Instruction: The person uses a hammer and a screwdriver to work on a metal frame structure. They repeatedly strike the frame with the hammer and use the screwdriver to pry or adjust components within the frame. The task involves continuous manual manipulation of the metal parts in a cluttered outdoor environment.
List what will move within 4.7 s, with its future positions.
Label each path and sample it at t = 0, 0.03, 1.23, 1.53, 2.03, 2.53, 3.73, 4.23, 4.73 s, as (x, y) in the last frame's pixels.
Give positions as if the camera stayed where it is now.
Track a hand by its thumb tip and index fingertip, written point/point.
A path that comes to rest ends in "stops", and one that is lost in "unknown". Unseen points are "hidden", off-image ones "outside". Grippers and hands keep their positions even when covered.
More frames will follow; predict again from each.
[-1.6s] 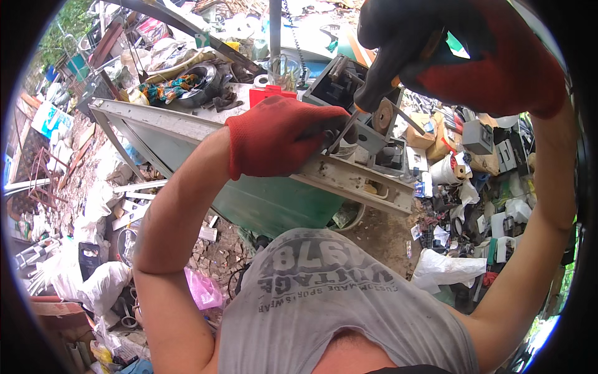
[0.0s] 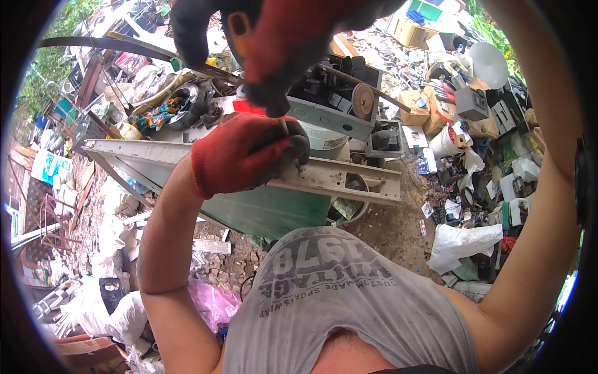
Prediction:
black and orange screwdriver: (268, 89) (271, 93) (362, 114) (371, 113) (369, 115) (366, 124) hidden hidden (305, 97)
metal frame with green panel: (257, 194) (257, 194) (280, 187) (256, 188) (256, 188) (243, 192) (246, 189) (241, 190) (240, 192)
left hand: (294, 144)/(299, 153) (295, 144)/(298, 152) (276, 163)/(278, 155) (288, 119)/(288, 111) (295, 58)/(294, 48) (253, 160)/(251, 145) (252, 190)/(251, 133) (248, 171)/(259, 137) (253, 142)/(266, 114)
right hand: (377, 72)/(303, 50) (378, 72)/(303, 50) (382, 155)/(393, 126) (385, 158)/(398, 132) (388, 162)/(402, 141) (403, 161)/(410, 136) (286, 143)/(284, 131) (294, 135)/(288, 129) (377, 78)/(363, 60)

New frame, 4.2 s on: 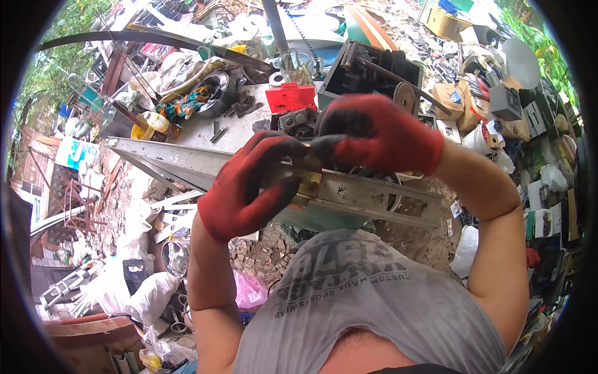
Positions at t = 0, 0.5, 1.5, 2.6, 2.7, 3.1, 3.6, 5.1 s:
black and orange screwdriver: hidden (362, 127) (310, 146) (279, 158) (269, 148) (261, 113) (258, 130) (181, 62)
left hand: (286, 186)/(298, 148) (293, 155)/(306, 122) (297, 175)/(321, 154) (272, 174)/(293, 151) (277, 173)/(301, 149) (277, 159)/(300, 140) (281, 169)/(301, 154) (280, 190)/(293, 171)
right hand: (337, 145)/(329, 137) (447, 113)/(433, 86) (281, 111)/(207, 39) (518, 155)/(501, 105) (528, 163)/(517, 123) (532, 179)/(526, 154) (515, 183)/(509, 168) (136, 132)/(166, 111)

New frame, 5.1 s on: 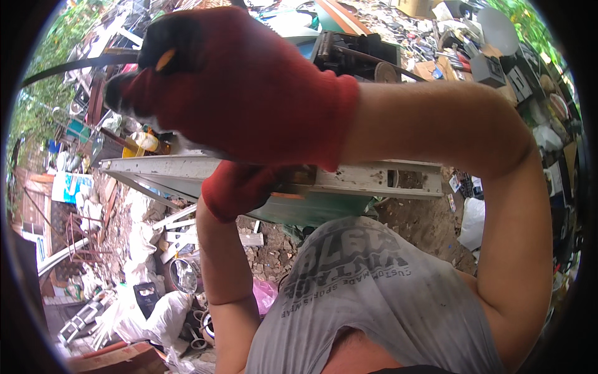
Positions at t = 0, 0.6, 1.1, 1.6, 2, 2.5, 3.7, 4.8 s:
black and orange screwdriver: (165, 61) hidden hidden (282, 141) (310, 174) (278, 182) (324, 73) (270, 141)
metal frame with green panel: (273, 198) (278, 209) (274, 234) (276, 245) (283, 238) (274, 223) (269, 213) (274, 210)
left hand: (276, 182)/(286, 160) (293, 192)/(301, 171) (310, 208)/(318, 196) (303, 217)/(311, 195) (313, 203)/(318, 191) (316, 187)/(325, 166) (321, 172)/(329, 152) (319, 164)/(330, 146)
right hand: (128, 129)/(154, 110) (198, 142)/(221, 134) (186, 147)/(208, 136) (223, 146)/(243, 136) (307, 112)/(326, 113) (181, 95)/(216, 147) (227, 15)/(232, 93) (154, 32)/(210, 65)

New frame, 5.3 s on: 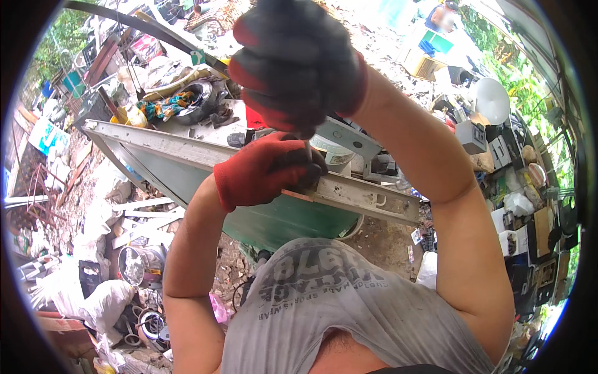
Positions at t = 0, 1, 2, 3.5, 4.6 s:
black and orange screwdriver: (304, 129) (301, 133) (282, 106) (292, 113) (260, 97)
metal frame with green panel: (257, 208) (255, 206) (256, 200) (274, 188) (269, 188)
left hand: (305, 174)/(317, 162) (304, 179)/(312, 158) (297, 171)/(305, 158) (290, 153)/(306, 146) (288, 166)/(283, 129)
right hand: (247, 6)/(278, 61) (265, 15)/(289, 70) (328, 100)/(367, 75) (457, 133)/(450, 94) (294, 151)/(284, 124)

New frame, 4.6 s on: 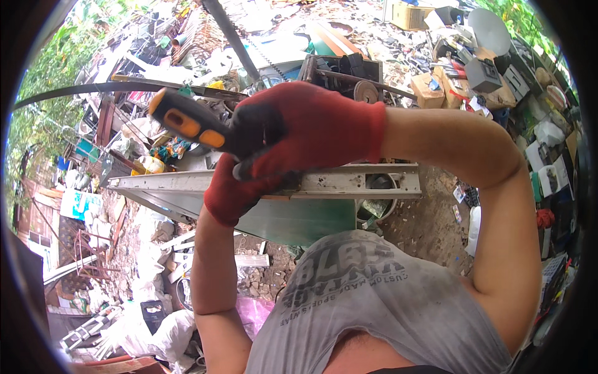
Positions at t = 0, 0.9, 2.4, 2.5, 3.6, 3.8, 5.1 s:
black and orange screwdriver: (210, 136) (386, 183) (381, 234) (380, 234) (330, 90) (276, 102) (165, 106)
metal frame with green panel: (263, 206) (263, 207) (255, 187) (255, 187) (240, 195) (243, 194) (296, 216)
left hand: (278, 178)/(266, 142) (275, 186)/(298, 175) (286, 91)/(295, 82) (294, 90)/(304, 81) (265, 180)/(276, 160) (263, 188)/(272, 169) (268, 189)/(274, 168)
right hand: (260, 173)/(244, 150) (364, 187)/(349, 161) (376, 225)/(357, 209) (376, 226)/(356, 210) (326, 135)/(312, 111) (264, 158)/(255, 140) (138, 141)/(164, 143)

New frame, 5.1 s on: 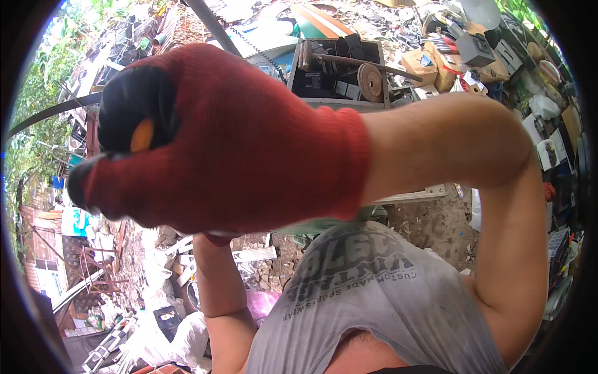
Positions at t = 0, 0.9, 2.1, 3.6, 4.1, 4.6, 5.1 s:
black and orange screwdriver: (142, 137) (217, 171) (225, 165) (230, 167) (246, 152) (234, 156) (225, 161)
metal frame with green panel: (313, 224) (262, 217) (209, 226) (208, 226) (205, 229) (207, 227) (213, 223)
left hand: (277, 198)/(281, 174) (283, 193)/(287, 176) (296, 188)/(291, 178) (298, 185)/(291, 177) (289, 184)/(290, 172) stops
right hand: (116, 197)/(152, 182) (94, 130)/(163, 149) (224, 157)/(204, 134) (210, 153)/(215, 115) (241, 112)/(231, 98) (224, 120)/(206, 113) (212, 146)/(203, 122)

